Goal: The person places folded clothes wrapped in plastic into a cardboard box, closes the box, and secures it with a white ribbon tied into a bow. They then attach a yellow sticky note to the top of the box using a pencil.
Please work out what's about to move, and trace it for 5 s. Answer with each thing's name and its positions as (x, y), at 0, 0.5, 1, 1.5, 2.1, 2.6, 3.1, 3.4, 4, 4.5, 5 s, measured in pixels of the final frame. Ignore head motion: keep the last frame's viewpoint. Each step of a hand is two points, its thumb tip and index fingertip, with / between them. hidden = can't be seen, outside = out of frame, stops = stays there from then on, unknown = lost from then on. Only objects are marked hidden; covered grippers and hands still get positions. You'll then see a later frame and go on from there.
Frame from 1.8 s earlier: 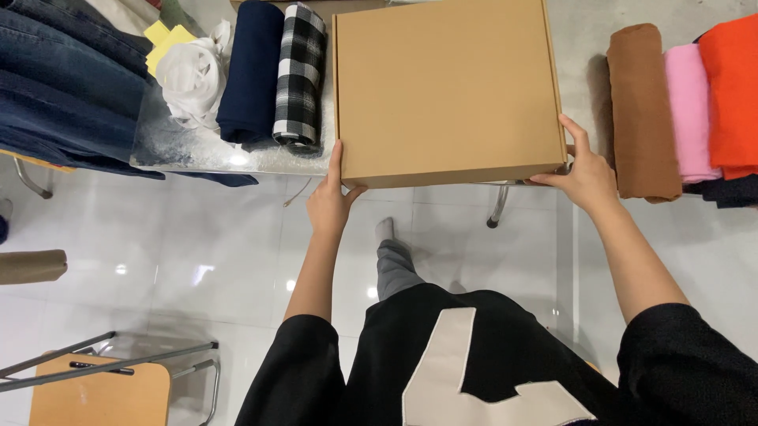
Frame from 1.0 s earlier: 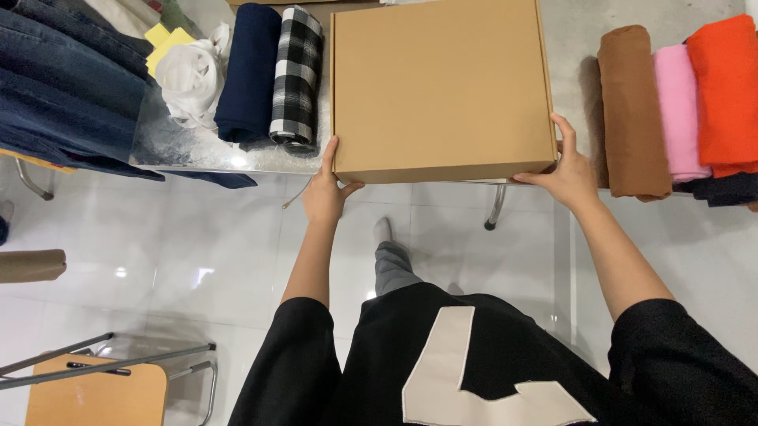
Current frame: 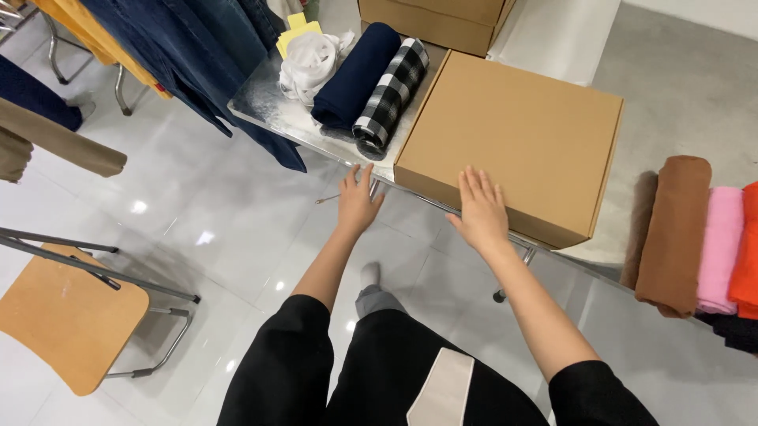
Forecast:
white ribbon: hidden hidden (299, 50) (273, 19) (319, 98) (453, 309) (479, 377) (469, 371) (445, 302) (489, 312) (470, 349)
left hand: (383, 195)/(371, 164) (330, 116)/(325, 107) (296, 80)/(293, 73) outside/(260, 1) (340, 84)/(346, 79) (433, 315)/(442, 300) (457, 352)/(462, 351) (458, 330)/(462, 329) (396, 222)/(399, 218) (385, 239)/(384, 232) (382, 241)/(382, 232)
right hand: (450, 217)/(463, 175) (434, 183)/(439, 147) (421, 166)/(441, 137) (415, 164)/(439, 137) (378, 158)/(416, 126) (476, 327)/(477, 318) (487, 422)/(496, 412) (476, 412)/(482, 390) (482, 406)/(484, 408) (592, 411)/(589, 407) outside/(583, 420)

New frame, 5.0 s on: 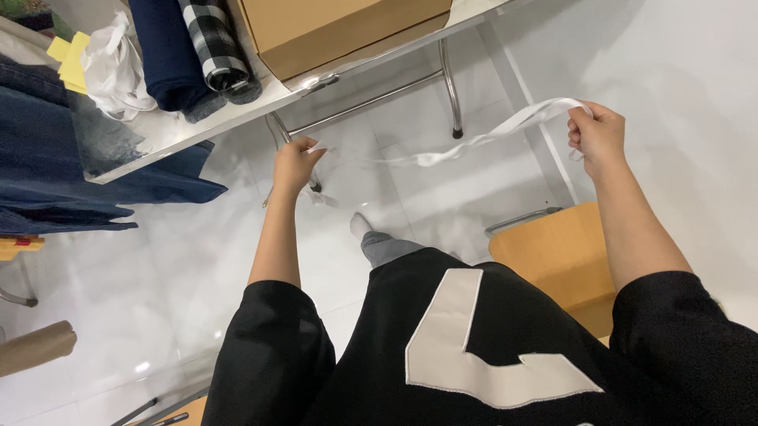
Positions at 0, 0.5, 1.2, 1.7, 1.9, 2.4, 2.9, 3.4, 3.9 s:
white ribbon: (456, 151) (449, 158) (504, 141) (518, 122) (525, 96) (447, 109) (456, 130) (468, 128) (455, 120)
left hand: (323, 150)/(317, 146) (328, 152)/(323, 148) (509, 104)/(495, 142) (509, 113)/(515, 119) (490, 96)/(502, 95) (389, 96)/(390, 87) (396, 150)/(384, 137) (381, 125)/(389, 133) (342, 112)/(354, 115)
right hand: (572, 115)/(565, 110) (558, 113)/(553, 106) (515, 120)/(511, 123) (517, 112)/(522, 86) (515, 110)/(529, 68) (509, 115)/(512, 133) (524, 119)/(529, 121) (543, 135)/(553, 140) (554, 140)/(574, 137)

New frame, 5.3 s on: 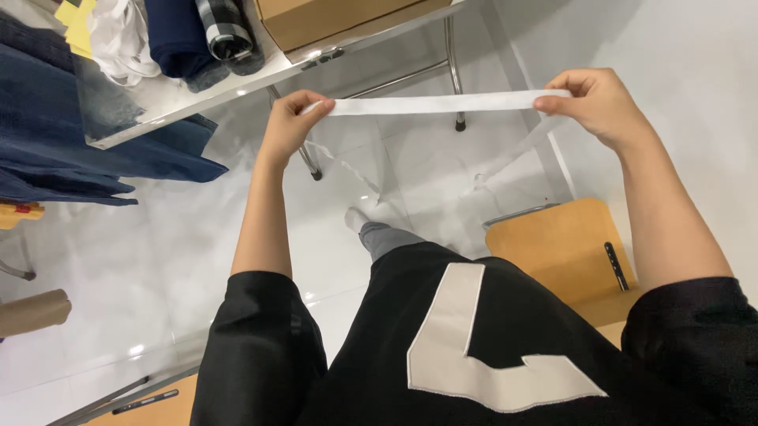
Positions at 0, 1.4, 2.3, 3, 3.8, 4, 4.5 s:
brown cardboard box: (346, 19) (346, 19) (346, 19) outside outside outside outside
white ribbon: (432, 104) outside outside outside outside (374, 14) outside
left hand: (333, 103)/(330, 110) outside/(244, 12) outside outside (264, 28)/(273, 35) (265, 39)/(273, 47) (255, 20)/(249, 32)
right hand: (536, 99)/(548, 104) outside outside outside outside outside/(472, 4) outside

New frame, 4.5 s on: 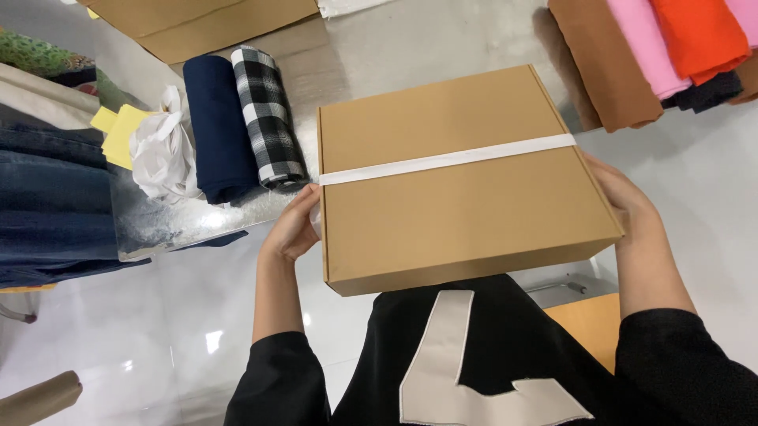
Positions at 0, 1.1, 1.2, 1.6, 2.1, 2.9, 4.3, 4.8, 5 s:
brown cardboard box: (456, 175) outside stops
white ribbon: (450, 159) (307, 131) (306, 128) (307, 139) (352, 132) (439, 98) (395, 108) (400, 116) (403, 117)
left hand: (324, 189)/(317, 200) (272, 70)/(274, 76) (270, 67)/(276, 78) (276, 83)/(284, 92) (344, 119)/(349, 116) (452, 89)/(446, 94) (426, 137)/(422, 115) (427, 100)/(428, 99) (427, 101)/(427, 96)
right hand: (562, 156)/(554, 155) outside/(551, 3) outside/(550, 0) outside/(548, 23) (503, 84)/(495, 87) (440, 106)/(437, 104) (394, 98)/(389, 108) (420, 120)/(415, 129) (419, 116)/(412, 121)

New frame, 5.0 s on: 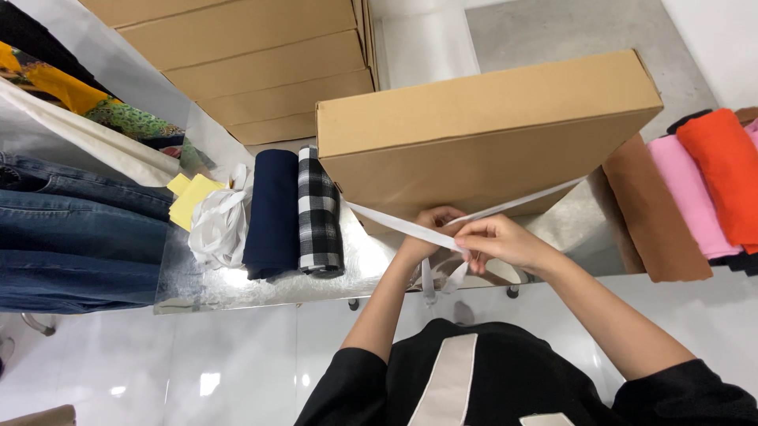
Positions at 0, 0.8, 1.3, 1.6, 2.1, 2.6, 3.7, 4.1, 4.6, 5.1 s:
white ribbon: (443, 238) (453, 232) (458, 229) (461, 219) (456, 218) (463, 215) (473, 211) (473, 200) (469, 192) (466, 189)
left hand: (467, 223)/(468, 218) (463, 230)/(465, 225) (454, 235)/(458, 230) (445, 235)/(452, 234) (440, 242)/(452, 241) outside (484, 175)/(468, 189) (480, 114)/(442, 122) (480, 105)/(447, 115) (477, 92)/(452, 97)
right hand: (459, 245)/(451, 248) (482, 236)/(468, 246) (482, 241)/(480, 243) (473, 222)/(479, 223) (467, 212)/(475, 220) (470, 216)/(480, 232) (482, 216)/(487, 221) (482, 206)/(487, 223) (460, 211)/(451, 215) (456, 209)/(447, 217)

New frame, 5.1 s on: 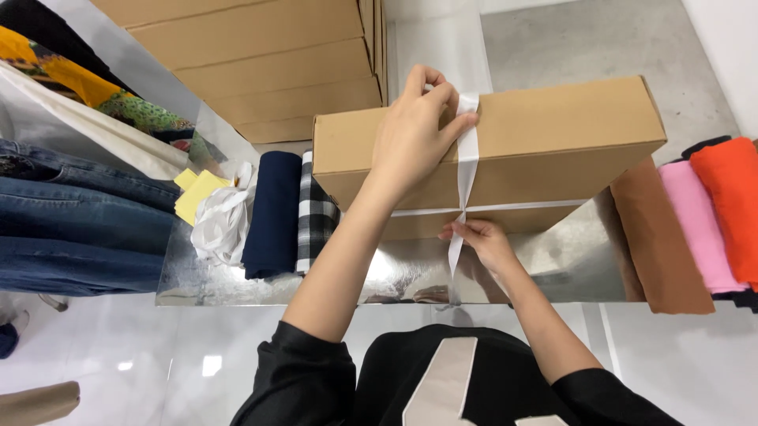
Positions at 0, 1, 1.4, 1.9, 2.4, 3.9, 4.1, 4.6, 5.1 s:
brown cardboard box: (483, 154) (496, 168) (487, 182) (412, 221) (451, 265) (473, 221) (473, 221) (473, 221) (472, 211)
white ribbon: (463, 207) (469, 218) (459, 227) (305, 171) (424, 196) (487, 215) (487, 206) (475, 208) (475, 208)
left hand: (474, 116)/(449, 119) (503, 205)/(481, 133) (466, 217)/(457, 128) (325, 271)/(341, 164) (397, 313)/(404, 244) (461, 296)/(482, 290) (465, 302)/(480, 283) (362, 216)/(359, 208) (371, 203)/(371, 216)
right hand: (454, 222)/(445, 229) (449, 242)/(443, 244) (452, 264)/(446, 266) (502, 181)/(510, 193) (553, 67)/(538, 68) (484, 344)/(477, 331) (492, 352)/(491, 333) (602, 249)/(611, 236) (579, 202)/(573, 216)

